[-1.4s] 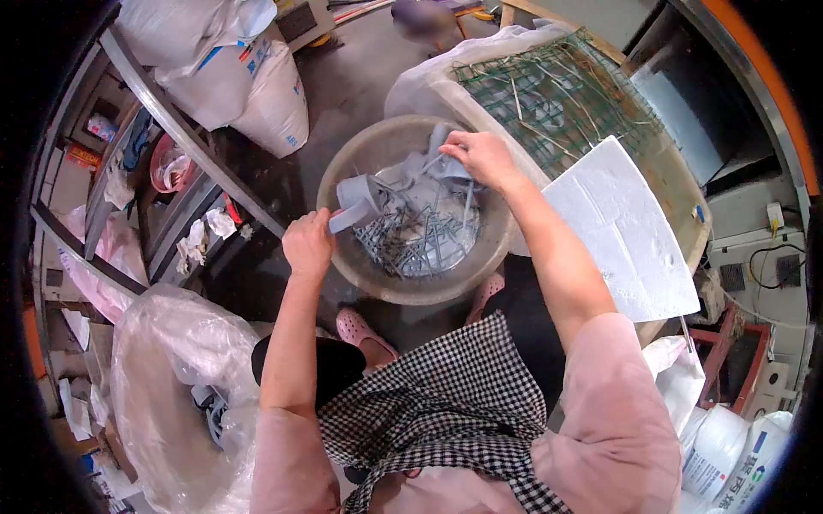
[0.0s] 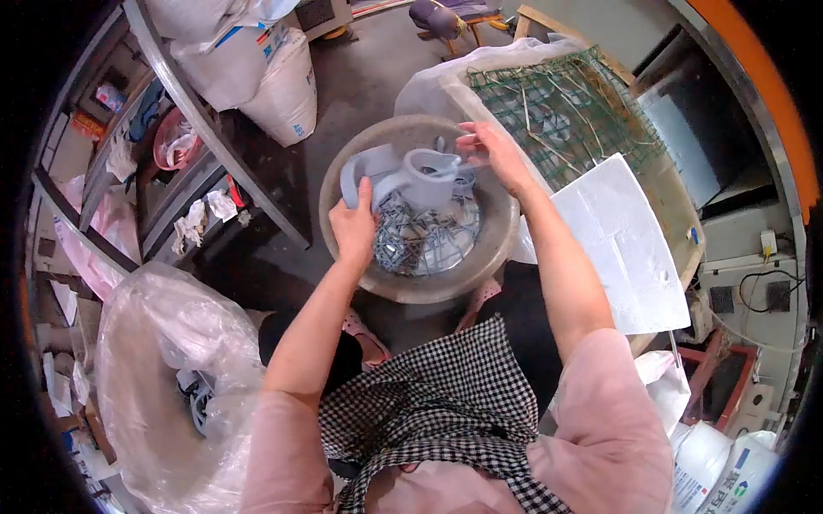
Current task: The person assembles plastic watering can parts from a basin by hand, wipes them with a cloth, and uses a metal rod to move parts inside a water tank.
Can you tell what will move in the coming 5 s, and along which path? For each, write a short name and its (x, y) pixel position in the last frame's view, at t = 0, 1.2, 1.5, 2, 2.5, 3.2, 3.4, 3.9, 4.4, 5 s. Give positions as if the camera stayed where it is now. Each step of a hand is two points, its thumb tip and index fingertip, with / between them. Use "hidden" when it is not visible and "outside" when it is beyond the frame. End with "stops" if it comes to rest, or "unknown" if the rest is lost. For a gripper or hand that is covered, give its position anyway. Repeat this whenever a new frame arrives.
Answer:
grey-blue plastic can top with handle: (368, 170) (373, 155) (367, 157) (362, 162) (370, 180) (369, 165) (335, 170) (319, 162) (345, 158) (357, 174)
grey-blue plastic can top with handle: (426, 179) (433, 175) (428, 179) (427, 184) (424, 176) (433, 194) (408, 174) (389, 153) (400, 159) (405, 162)
thin grey plastic sprue: hidden (469, 158) (464, 162) (458, 164) (451, 156) (433, 134) (437, 137) (447, 147) (458, 157) hidden
left hand: (367, 178)/(376, 197) (403, 208)/(397, 212) (397, 204)/(394, 214) (396, 205)/(391, 220) (372, 191)/(390, 206) (397, 206)/(389, 231) (375, 189)/(378, 208) (368, 185)/(371, 200) (393, 190)/(392, 205) (356, 171)/(377, 176)
right hand: (475, 125)/(462, 129) (441, 175)/(444, 154) (433, 175)/(442, 157) (429, 181)/(441, 162) (441, 168)/(441, 155) (432, 143)/(434, 156) (423, 156)/(422, 147) (401, 182)/(421, 130) (402, 187)/(409, 159) (416, 184)/(416, 145)

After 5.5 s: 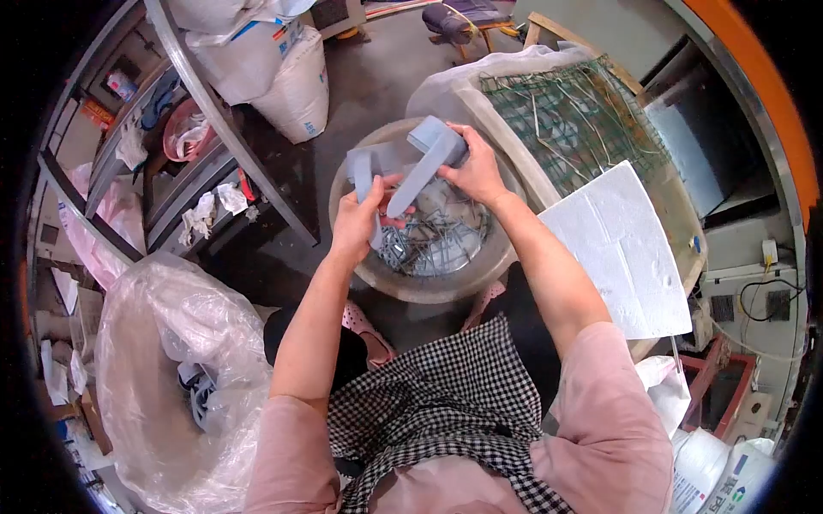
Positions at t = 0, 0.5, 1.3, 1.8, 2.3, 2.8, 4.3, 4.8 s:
grey-blue plastic can top with handle: (368, 168) (349, 169) (340, 156) (174, 335) hidden hidden hidden hidden
grey-blue plastic can top with handle: (432, 149) (428, 145) (409, 135) (400, 152) (204, 295) (171, 384) hidden hidden
left hand: (378, 174)/(398, 179) (375, 190)/(384, 188) (367, 193)/(377, 188) (194, 339)/(202, 352) (204, 388)/(195, 366) (226, 437)/(227, 421) unknown
right hand: (437, 166)/(450, 127) (433, 164)/(446, 126) (419, 163)/(410, 147) (413, 161)/(410, 134) (242, 285)/(196, 304) (196, 390)/(154, 395) (217, 372)/(219, 369) (247, 308)/(245, 302)

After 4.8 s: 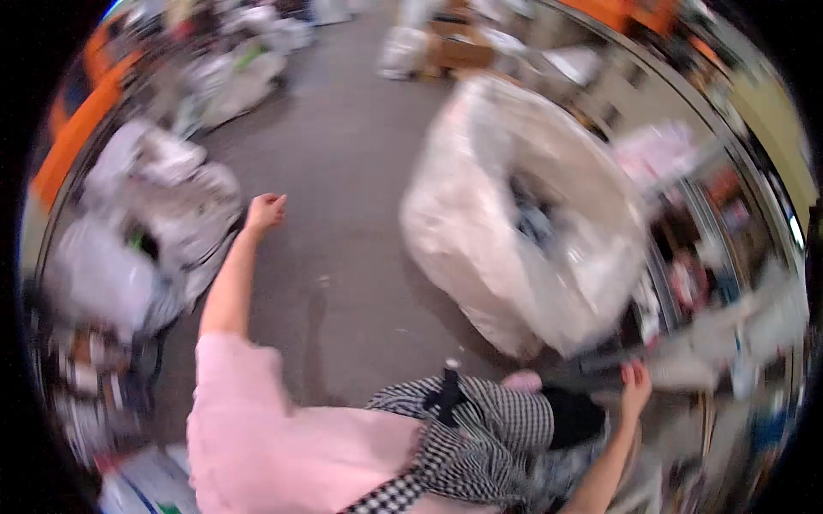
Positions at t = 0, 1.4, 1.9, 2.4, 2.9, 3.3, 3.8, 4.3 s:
grey-blue plastic can top with handle: hidden (619, 433) (647, 450) (653, 455) (651, 456) (648, 464) (629, 474) (635, 472)
thin grey plastic sprue: hidden (638, 434) (668, 454) (675, 473) (672, 477) (668, 464) (649, 483) hidden
left hand: (284, 195)/(283, 202) (624, 424)/(630, 415) (632, 446)/(630, 439) (634, 447)/(631, 449) (630, 450)/(626, 452) (649, 440)/(649, 436) (684, 423)/(668, 449) (637, 451)/(642, 446)
right hand: (631, 364)/(630, 359) (617, 451)/(630, 441) (642, 468)/(660, 458) (668, 463)/(666, 463) (672, 475)/(663, 468) (663, 492)/(665, 489) (641, 480)/(640, 474) (636, 479)/(641, 469)

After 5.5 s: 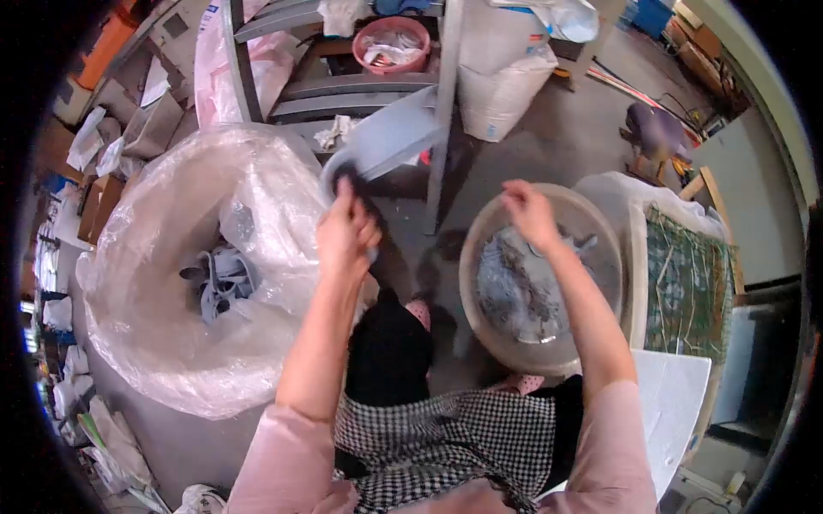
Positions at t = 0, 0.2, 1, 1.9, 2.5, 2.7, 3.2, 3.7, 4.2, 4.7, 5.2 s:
grey-blue plastic can top with handle: (390, 139) (307, 194) (298, 222) (273, 289) (277, 304) (277, 307) (250, 313) (270, 318) (267, 328) (250, 316) (271, 321)
crumpled white cloth: (398, 135) (395, 134) (332, 145) (214, 262) (210, 300) (219, 295) (197, 259) (174, 318) (178, 331) (174, 254) (193, 310)
left hand: (343, 180)/(354, 212) (290, 234)/(301, 254) (300, 250)/(305, 275) (297, 335)/(295, 378) (297, 345)/(296, 384) (297, 350)/(294, 388) (287, 355)/(287, 398) (297, 354)/(296, 397) (303, 363)/(298, 405) (293, 359)/(290, 402) (308, 357)/(303, 397)
right hand: (505, 200)/(506, 187) (388, 144)/(392, 127) (345, 133)/(342, 126) (223, 270)/(237, 242) (226, 307)/(217, 285) (230, 299)/(223, 283) (203, 263)/(197, 256) (189, 331)/(202, 299) (194, 337)/(197, 311) (171, 256)/(196, 268) (196, 325)/(235, 303)

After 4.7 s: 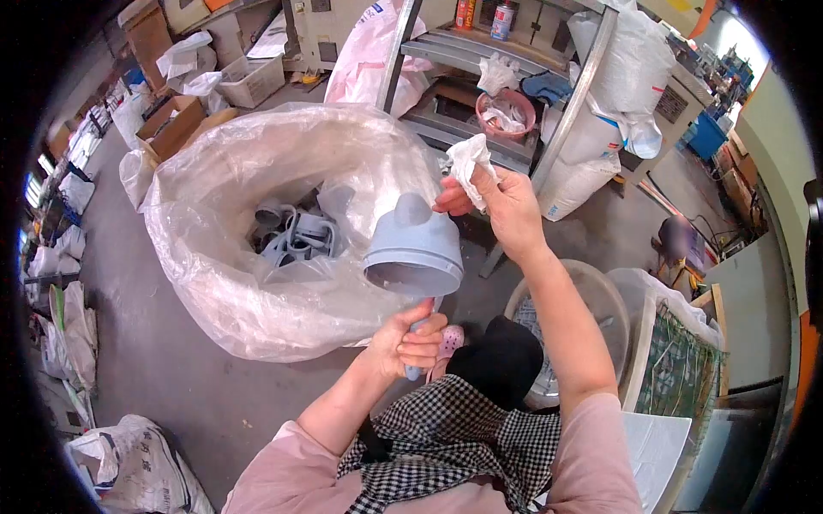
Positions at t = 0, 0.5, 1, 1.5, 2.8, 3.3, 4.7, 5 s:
grey-blue plastic can top with handle: (413, 249) (420, 263) (404, 252) (404, 241) (391, 226) (440, 284) (425, 282) (346, 207)
crumpled white cloth: (471, 164) (419, 210) (488, 179) (491, 183) (501, 191) stops
left hand: (427, 297)/(412, 330) (434, 303)/(420, 332) (416, 292)/(405, 321) (401, 279)/(400, 300) (342, 259)/(344, 263) (370, 290)/(368, 299) (357, 293)/(362, 304) (318, 232)/(321, 255)
right hand: (473, 164)/(445, 185) (419, 220)/(444, 224) (489, 182)/(485, 184) (489, 187)/(486, 185) (526, 217)/(531, 201) (523, 268)/(514, 257) (475, 269)/(454, 254) (523, 289)/(514, 274)

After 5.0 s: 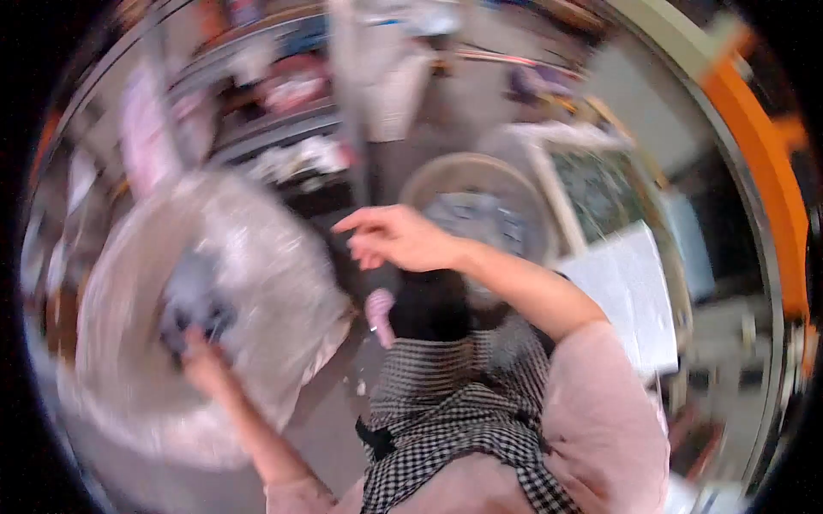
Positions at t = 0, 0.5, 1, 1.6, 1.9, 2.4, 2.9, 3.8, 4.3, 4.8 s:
white foam board: (626, 296) (626, 296) (640, 301) (641, 301) (641, 304) (641, 302) (641, 303) (643, 291) stops
long metal rod: hidden hidden (658, 314) (694, 345) (693, 401) (672, 372) (683, 387) (645, 310) (676, 365) (670, 369)
grey-blue plastic can top with handle and sprue: hidden hidden (658, 298) (658, 298) (674, 304) (651, 287) (667, 286) (628, 261) (652, 273) (653, 270)
left hand: (191, 329)/(210, 341) (544, 235)/(555, 195) (630, 310)/(642, 301) (635, 308)/(639, 305) (632, 308)/(640, 304) (631, 310)/(641, 304) (631, 309)/(640, 303) (635, 308)/(641, 302) (630, 306)/(638, 301) (629, 306)/(637, 300)
right hand: (354, 243)/(340, 234) (660, 307)/(680, 299) (662, 333)/(662, 330) (706, 370)/(707, 369) (713, 422)/(715, 421) (681, 386)/(682, 384) (692, 408)/(692, 407) (648, 316)/(646, 317) (685, 384)/(685, 381) (679, 397)/(678, 396)

